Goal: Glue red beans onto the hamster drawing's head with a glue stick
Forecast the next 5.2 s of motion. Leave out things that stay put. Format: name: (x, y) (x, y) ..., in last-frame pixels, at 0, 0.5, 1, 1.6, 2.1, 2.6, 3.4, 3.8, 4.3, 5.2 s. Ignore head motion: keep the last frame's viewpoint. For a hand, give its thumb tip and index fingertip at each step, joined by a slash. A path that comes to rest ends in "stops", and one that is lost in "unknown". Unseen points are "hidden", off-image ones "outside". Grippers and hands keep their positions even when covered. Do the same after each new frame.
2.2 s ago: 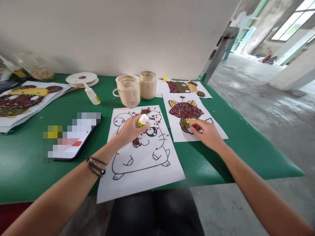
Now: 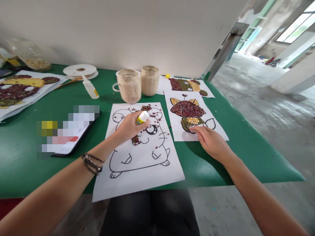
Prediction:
white and yellow glue stick: (143, 117) (143, 117) (144, 118) (143, 118) (143, 118) (143, 117) (132, 108) (128, 106) (133, 109) (148, 120)
left hand: (150, 121)/(146, 124) (150, 121)/(146, 124) (151, 122)/(146, 124) (150, 121)/(145, 124) (150, 121)/(145, 124) (149, 121)/(145, 123) (141, 110)/(138, 113) (137, 108)/(134, 111) (141, 111)/(137, 114) (153, 123)/(149, 119)
right hand: (198, 134)/(190, 130) (198, 131)/(194, 126) (196, 135)/(187, 132) (202, 128)/(201, 120) (189, 131)/(187, 122) (174, 133)/(165, 113) (167, 124)/(171, 139) (143, 126)/(139, 130) (145, 126)/(143, 130) (152, 119)/(152, 120)

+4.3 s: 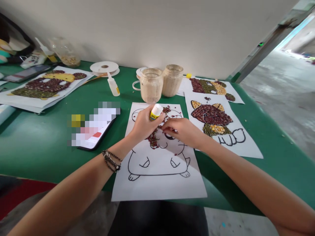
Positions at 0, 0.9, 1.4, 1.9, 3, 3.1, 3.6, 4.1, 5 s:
white and yellow glue stick: (156, 112) (170, 125) (169, 125) (167, 123) (166, 123) (167, 123) (171, 131) (171, 132) (168, 128)
small red bean: hidden (179, 124) (177, 126) (182, 122) (177, 125) (177, 125) (183, 126) (179, 129) (179, 132)
left hand: (164, 115)/(160, 117) (176, 130)/(172, 124) (172, 127)/(170, 125) (169, 125)/(168, 124) (176, 127)/(170, 127) (174, 127)/(170, 127) (177, 137)/(174, 135) (177, 136)/(171, 137) (169, 132)/(166, 128)
right hand: (166, 131)/(163, 134) (176, 125)/(176, 126) (175, 127)/(172, 125) (181, 121)/(182, 132) (178, 128)/(177, 127) (179, 128)/(177, 127) (185, 127)/(185, 127) (184, 130)/(179, 134) (180, 132)/(181, 135)

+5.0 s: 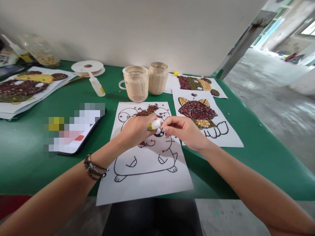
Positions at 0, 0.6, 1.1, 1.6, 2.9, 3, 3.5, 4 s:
white and yellow glue stick: (155, 125) (155, 126) (155, 126) (155, 127) (155, 127) (155, 126) (154, 124) (142, 113)
small red bean: (162, 128) (173, 135) (188, 133) (200, 132) hidden hidden hidden hidden
left hand: (155, 129)/(152, 126) (155, 129)/(153, 128) (155, 129)/(152, 128) (156, 131)/(154, 128) (156, 130)/(154, 129) (155, 130)/(153, 129) (154, 128)/(152, 126) (150, 115)/(144, 119)
right hand: (163, 128)/(164, 131) (174, 137)/(174, 137) (252, 96)/(249, 98) (204, 132)/(201, 134) (213, 125)/(217, 133) (217, 126)/(220, 129) unknown

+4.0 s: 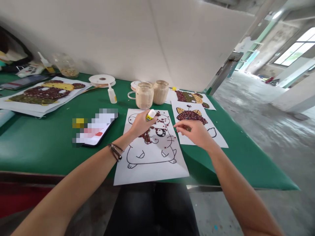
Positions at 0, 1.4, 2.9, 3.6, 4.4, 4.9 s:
white and yellow glue stick: (151, 115) (155, 120) (158, 123) (157, 124) (157, 124) (145, 111)
small red bean: hidden (167, 116) (166, 123) (194, 132) (195, 134) hidden
left hand: (157, 117)/(152, 120) (159, 124)/(157, 124) (158, 126)/(156, 122) (158, 127)/(156, 124) (158, 127)/(156, 125) (150, 113)/(146, 115)
right hand: (176, 128)/(173, 130) (168, 117)/(168, 118) (167, 123)/(169, 128) (195, 132)/(195, 134) (196, 134)/(197, 136) (177, 133)/(175, 129)

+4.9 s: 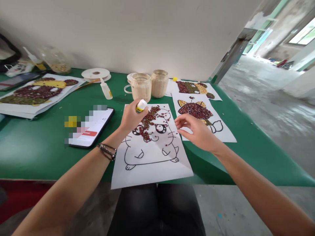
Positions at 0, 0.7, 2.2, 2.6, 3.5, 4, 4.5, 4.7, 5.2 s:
white and yellow glue stick: (141, 106) (145, 109) (149, 111) (155, 119) stops
small red bean: hidden hidden (161, 112) (160, 115) (159, 118) (178, 115) (202, 127) (199, 128) (199, 128)
left hand: (147, 108)/(143, 111) (149, 111)/(146, 112) (158, 116)/(158, 117) (158, 123)/(157, 123) (156, 124)/(154, 124) (158, 121)/(155, 122) (159, 124)/(157, 124) stops
right hand: (178, 130)/(176, 126) (149, 127)/(148, 129) (162, 112)/(162, 113) (162, 115)/(161, 117) (160, 119)/(163, 123) (181, 113)/(183, 118) (201, 127)/(202, 128) (199, 128)/(200, 131) (199, 128)/(198, 130)

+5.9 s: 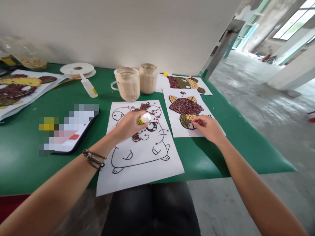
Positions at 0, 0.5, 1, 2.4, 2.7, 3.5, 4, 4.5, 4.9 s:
white and yellow glue stick: (144, 119) (142, 115) (139, 113) (142, 114) (142, 114) (144, 118) (146, 121) stops
left hand: (148, 123)/(145, 123) (147, 118)/(145, 120) (145, 115)/(143, 117) (150, 120)/(148, 115) (149, 119)/(147, 114) (149, 122)/(147, 122) (152, 125)/(148, 126) stops
right hand: (193, 122)/(192, 124) (181, 114)/(190, 122) (141, 134)/(139, 136) (150, 116)/(151, 118) (149, 115)/(149, 117) (154, 114)/(151, 116) (152, 116)/(151, 120) (154, 117)/(152, 121) (153, 120)/(153, 124)

